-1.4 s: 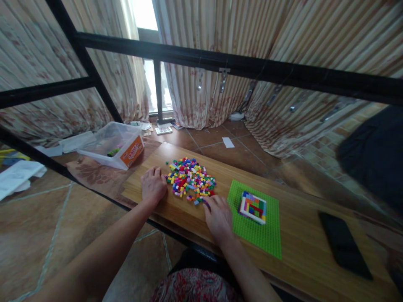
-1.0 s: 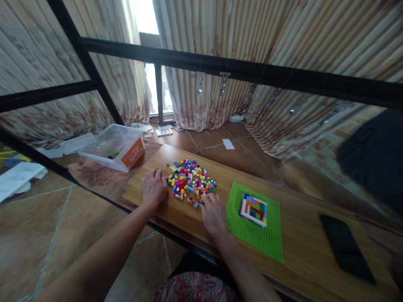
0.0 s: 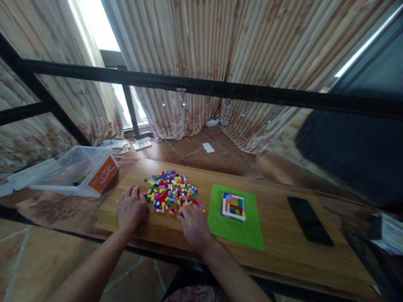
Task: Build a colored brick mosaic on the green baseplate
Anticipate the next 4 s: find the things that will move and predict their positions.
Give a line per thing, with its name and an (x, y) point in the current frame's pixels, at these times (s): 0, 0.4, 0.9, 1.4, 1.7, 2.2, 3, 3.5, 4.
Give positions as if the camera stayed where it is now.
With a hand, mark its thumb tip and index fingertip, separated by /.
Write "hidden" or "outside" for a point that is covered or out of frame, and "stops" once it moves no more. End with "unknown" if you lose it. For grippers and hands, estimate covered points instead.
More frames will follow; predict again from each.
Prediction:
small dark brick: hidden (232, 214) (235, 209) (236, 207) (238, 206) (239, 205) hidden hidden hidden
right hand: (180, 217)/(179, 217) (234, 216)/(230, 213) (238, 210)/(235, 209) (239, 208)/(236, 208) (239, 208)/(237, 207) (239, 206)/(239, 205) (240, 221)/(239, 217) (177, 206)/(173, 204) (181, 204)/(176, 205)

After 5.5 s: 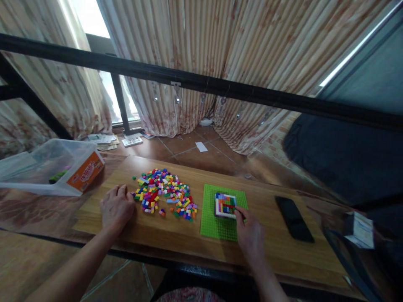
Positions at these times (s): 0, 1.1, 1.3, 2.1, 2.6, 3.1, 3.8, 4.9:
left hand: (129, 192)/(126, 186) (129, 192)/(126, 187) (129, 192)/(126, 187) (129, 192)/(126, 187) (129, 194)/(127, 188) (130, 195)/(127, 188) (129, 195)/(126, 188) (172, 222)/(173, 228)
right hand: (238, 211)/(234, 209) (232, 208)/(231, 210) (231, 208)/(231, 210) (247, 212)/(245, 211) (184, 225)/(181, 226) (180, 217)/(178, 215) (180, 206)/(178, 205) (181, 228)/(178, 229)

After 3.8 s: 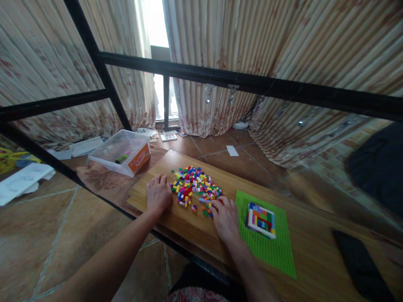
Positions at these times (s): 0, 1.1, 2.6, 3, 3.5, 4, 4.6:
small yellow brick: hidden (207, 221) (276, 236) (272, 223) stops
left hand: (168, 184)/(166, 177) (208, 220)/(206, 225) (201, 201)/(201, 205) (205, 204)/(204, 203) (206, 209)/(206, 209) stops
right hand: (212, 206)/(210, 204) (213, 228)/(210, 228) (277, 237)/(274, 236) (273, 224)/(271, 223) stops

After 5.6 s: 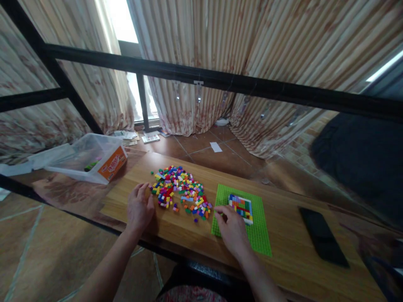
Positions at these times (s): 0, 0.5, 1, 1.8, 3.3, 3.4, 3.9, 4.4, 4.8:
left hand: (151, 195)/(150, 185) (154, 197)/(160, 187) stops
right hand: (219, 213)/(213, 212) (209, 200)/(205, 197) (207, 200)/(203, 201) (209, 201)/(203, 201) (249, 216)/(248, 215) (251, 217)/(249, 216) (250, 215)/(248, 216) stops

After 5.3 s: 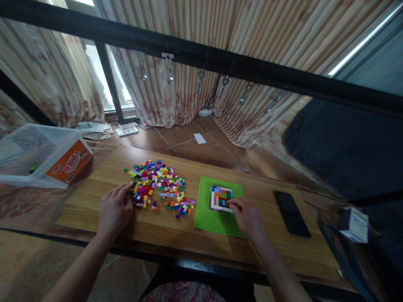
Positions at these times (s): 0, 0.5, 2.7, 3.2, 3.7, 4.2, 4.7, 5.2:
larger yellow brick: hidden hidden hidden hidden hidden (197, 226) (208, 243) (183, 230)
left hand: (128, 194)/(133, 185) (129, 195)/(133, 185) (150, 173)/(164, 168) (159, 177)/(165, 179) (169, 177)/(175, 175) (191, 228)/(194, 220) (199, 244)/(195, 229) (161, 214)/(166, 210)

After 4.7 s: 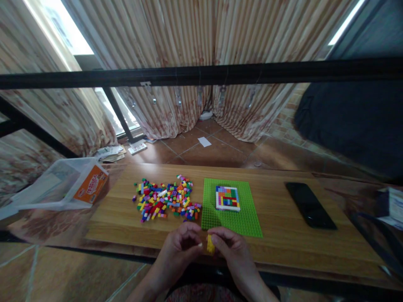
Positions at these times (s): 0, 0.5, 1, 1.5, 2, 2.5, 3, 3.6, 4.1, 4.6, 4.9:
larger yellow brick: (210, 244) (189, 234) (173, 218) stops
small yellow brick: hidden hidden hidden (193, 206) (240, 210) (229, 203) (228, 204) (234, 201) (230, 204) stops
left hand: (204, 247)/(201, 232) (169, 221)/(174, 217) (176, 232)/(173, 215) (174, 226)/(173, 213) stops
right hand: (211, 236)/(207, 235) (194, 231)/(191, 228) (186, 206)/(188, 200) (191, 207)/(189, 202) (240, 212)/(241, 209) (230, 203)/(229, 208) (230, 204)/(228, 207) (237, 204)/(233, 200) (235, 205)/(231, 203) (235, 204)/(233, 207) (235, 205)/(235, 206)

